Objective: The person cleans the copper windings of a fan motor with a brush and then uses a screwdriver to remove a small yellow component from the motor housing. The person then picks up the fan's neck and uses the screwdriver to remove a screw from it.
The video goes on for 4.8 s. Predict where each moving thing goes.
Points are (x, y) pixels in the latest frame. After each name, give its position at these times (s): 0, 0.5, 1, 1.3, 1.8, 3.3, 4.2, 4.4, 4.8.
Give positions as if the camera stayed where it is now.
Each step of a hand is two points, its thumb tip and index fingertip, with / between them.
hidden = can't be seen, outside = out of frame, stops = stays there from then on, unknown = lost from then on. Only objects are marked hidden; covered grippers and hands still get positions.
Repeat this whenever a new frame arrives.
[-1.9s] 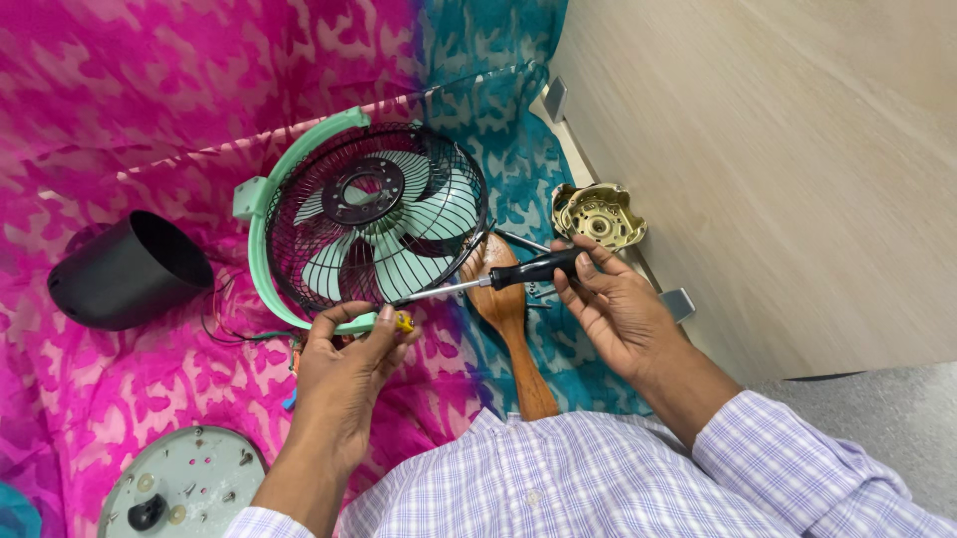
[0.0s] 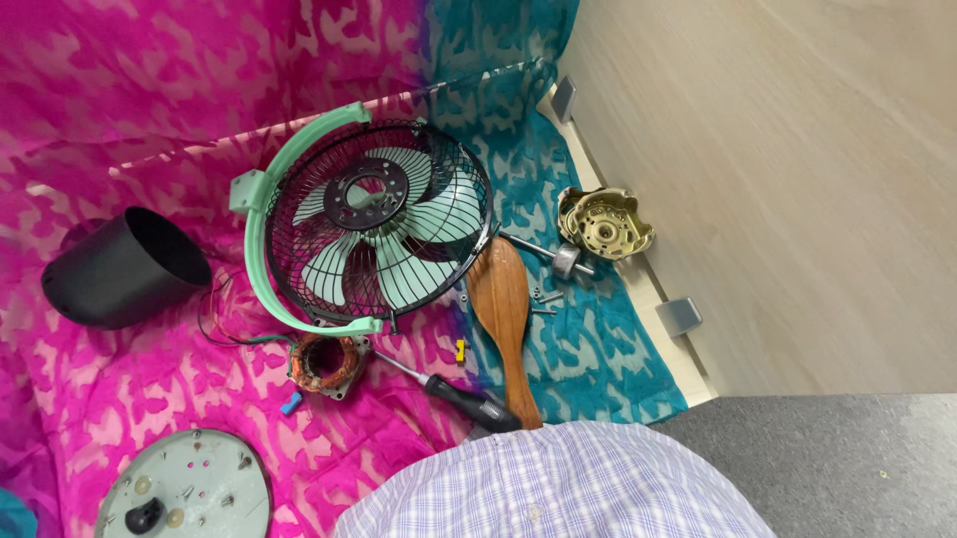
black-handled screwdriver: (452, 393) (452, 393) (452, 393) (467, 347) (474, 343) (530, 295) (526, 304) (524, 314) (522, 312)
mint green curved fan neck: (256, 194) (256, 194) (256, 194) (227, 186) (239, 182) stops
small yellow plastic piece: (461, 351) (461, 351) (461, 351) hidden hidden (461, 279) (466, 298) (463, 311) (454, 316)
right hand: (799, 202)/(742, 200) (781, 183)/(724, 187) (682, 280)/(644, 284) (480, 367)/(479, 333) (509, 343)/(507, 337) (474, 303)/(475, 278) (466, 308)/(477, 311) (470, 316)/(477, 322) (461, 315)/(469, 328)

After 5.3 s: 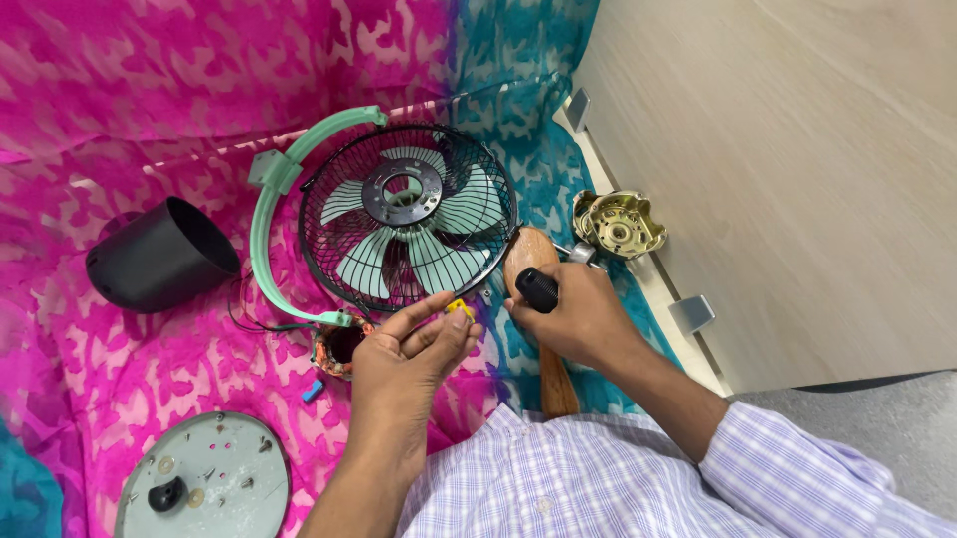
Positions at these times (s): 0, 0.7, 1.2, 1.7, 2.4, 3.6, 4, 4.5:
black-handled screwdriver: (538, 293) (523, 304) (510, 316) (519, 310) (502, 324) (515, 323) (511, 320) (519, 321)
small yellow plastic piece: (459, 308) (464, 310) (459, 309) (459, 304) (462, 306) (469, 339) (470, 348) (488, 336)
left hand: (459, 320)/(453, 301) (461, 320)/(460, 311) (456, 320)/(452, 314) (452, 319)/(453, 315) (458, 322)/(457, 317) (451, 339)/(465, 337) (456, 340)/(471, 349) (471, 340)/(478, 341)
right hand: (510, 305)/(539, 304) (472, 330)/(477, 313) (474, 329)/(478, 313) (472, 330)/(473, 309) (476, 339)/(479, 313) (501, 345)/(498, 325) (480, 337)/(488, 328) (485, 353)/(502, 333)

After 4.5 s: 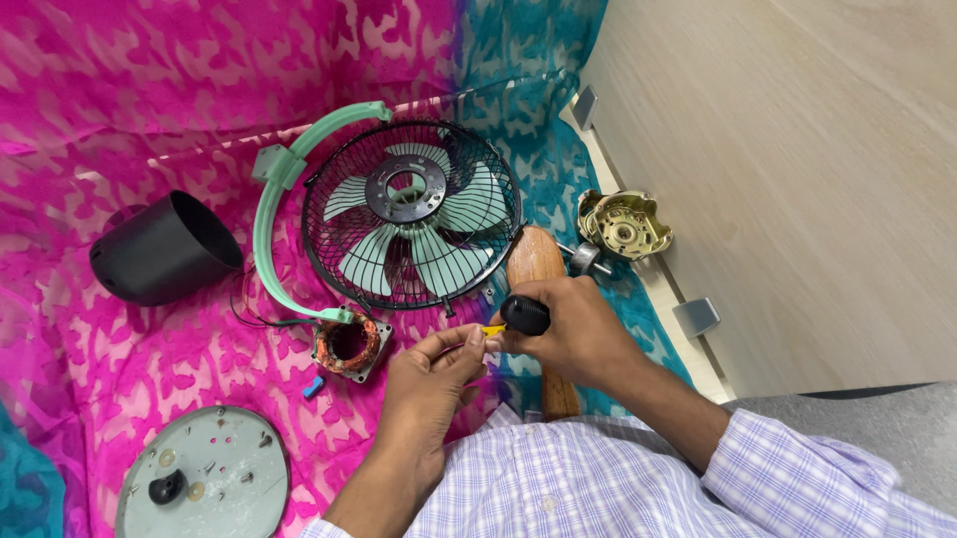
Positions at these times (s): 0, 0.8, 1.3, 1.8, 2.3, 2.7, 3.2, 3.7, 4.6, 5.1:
black-handled screwdriver: (525, 315) (543, 302) (546, 304) (543, 307) (541, 313) (544, 311) (570, 298) (620, 323) (559, 326) (558, 328)
mint green curved fan neck: (280, 167) (280, 167) (280, 167) (280, 167) (274, 158) (272, 176) (334, 82) (445, 178) (389, 241) (345, 214)
small yellow plastic piece: (493, 330) (508, 306) (476, 339) stops
left hand: (476, 334)/(482, 334) (440, 340)/(436, 331) (377, 318)/(392, 321) (326, 297)/(370, 314) (332, 287)/(348, 313) (315, 294)/(327, 306) (358, 371)/(363, 400) (376, 404)/(370, 434) (410, 279)/(370, 193) (321, 198)/(324, 181)
right hand: (490, 347)/(507, 328) (506, 312)/(536, 321) (512, 312)/(524, 315) (512, 318)/(519, 318) (511, 328)/(518, 326) (512, 323)/(518, 324) (566, 189)/(551, 186) (573, 246)/(568, 257) (485, 263)/(505, 296) (493, 249)/(498, 270)

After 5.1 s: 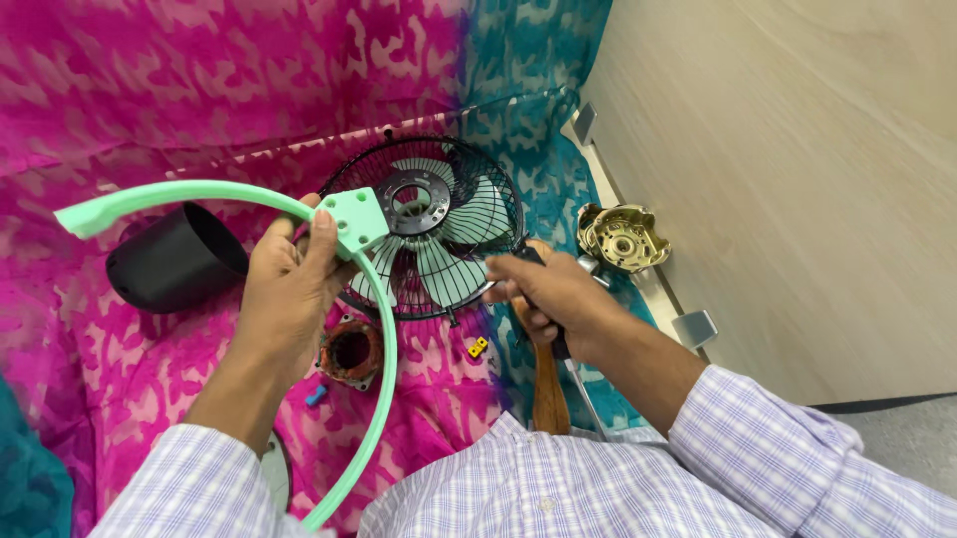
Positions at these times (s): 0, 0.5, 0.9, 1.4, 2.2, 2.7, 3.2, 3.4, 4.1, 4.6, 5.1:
black-handled screwdriver: (556, 336) (503, 336) (520, 346) (549, 326) (570, 345) (554, 351) (561, 350) (563, 352) (528, 314) (571, 260) (527, 261)
mint green curved fan neck: (350, 224) (386, 267) (411, 298) (460, 290) (494, 301) (476, 318) (486, 314) (483, 312) (469, 327) (466, 334) (468, 337)
black fan cage with blades: (420, 224) (392, 197) (373, 198) (373, 198) (373, 198) (373, 198) (314, 160) (285, 160) (284, 214) stops
motor stator with copper windings: (351, 353) (351, 353) (351, 353) (351, 353) (331, 353) (266, 358) stops
left hand: (328, 210)/(331, 194) (357, 258)/(349, 233) (379, 292)/(402, 276) (475, 329)/(473, 342) (343, 384)/(315, 320) (353, 276)/(380, 297) (297, 213)/(262, 212) (244, 203)/(215, 198) (456, 350)/(417, 314) (466, 365)/(434, 337) (480, 339)/(453, 305)
right hand: (492, 260)/(497, 280) (443, 256)/(457, 285) (447, 255)/(448, 300) (484, 279)/(516, 292) (514, 303)/(506, 291) (495, 319)/(487, 310) (504, 311)/(499, 308) (497, 312)/(507, 319) (490, 320)/(499, 321) (558, 214)/(570, 235) (533, 226)/(544, 228)

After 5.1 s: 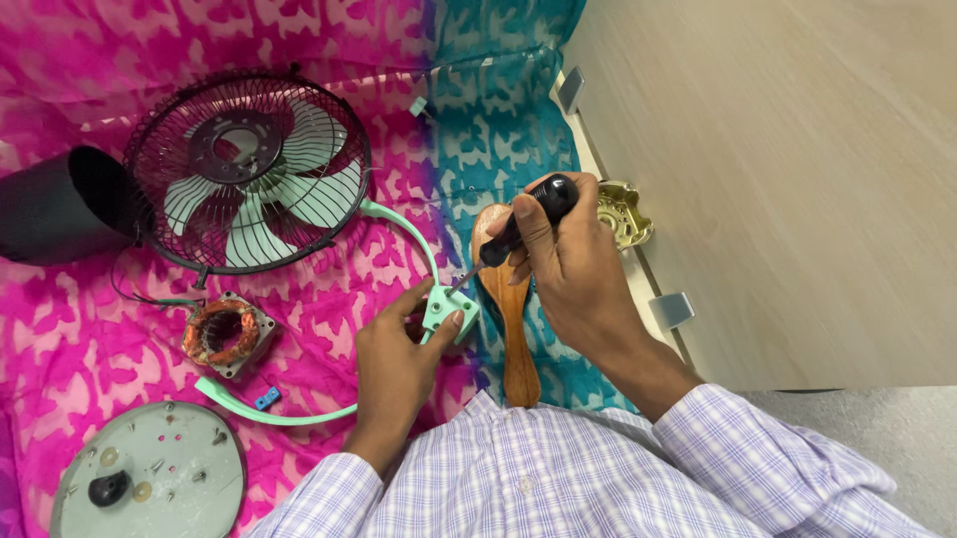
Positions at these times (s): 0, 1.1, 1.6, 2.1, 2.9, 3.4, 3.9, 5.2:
black-handled screwdriver: (513, 233) (425, 208) (412, 225) (420, 223) (419, 213) stops
mint green curved fan neck: (447, 312) (423, 307) (429, 312) (432, 311) (430, 305) (429, 313) (440, 301) (431, 304)
left hand: (459, 314)/(431, 278) (429, 305)/(406, 272) (424, 270)/(422, 260) (423, 279)/(428, 259) (417, 272)/(421, 253) (414, 277)/(425, 265) (431, 270)/(430, 263) (420, 276)/(429, 260)
right hand: (522, 195)/(531, 199) (414, 204)/(399, 163) (387, 212)/(367, 158) (424, 208)/(375, 172) (399, 191)/(365, 139) (399, 218)/(366, 185) (405, 229)/(392, 169) (422, 204)/(397, 156)

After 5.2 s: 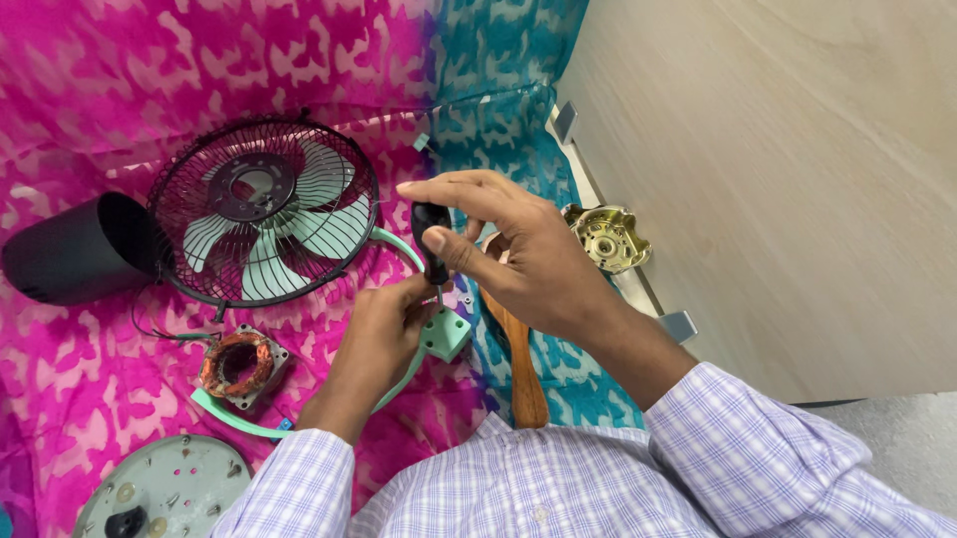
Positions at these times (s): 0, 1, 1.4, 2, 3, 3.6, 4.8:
right hand: (435, 243)/(411, 199) (417, 269)/(393, 224) (433, 261)/(405, 213) (429, 248)/(394, 214) (418, 259)/(410, 202) (443, 242)/(406, 204) (428, 246)/(408, 198)

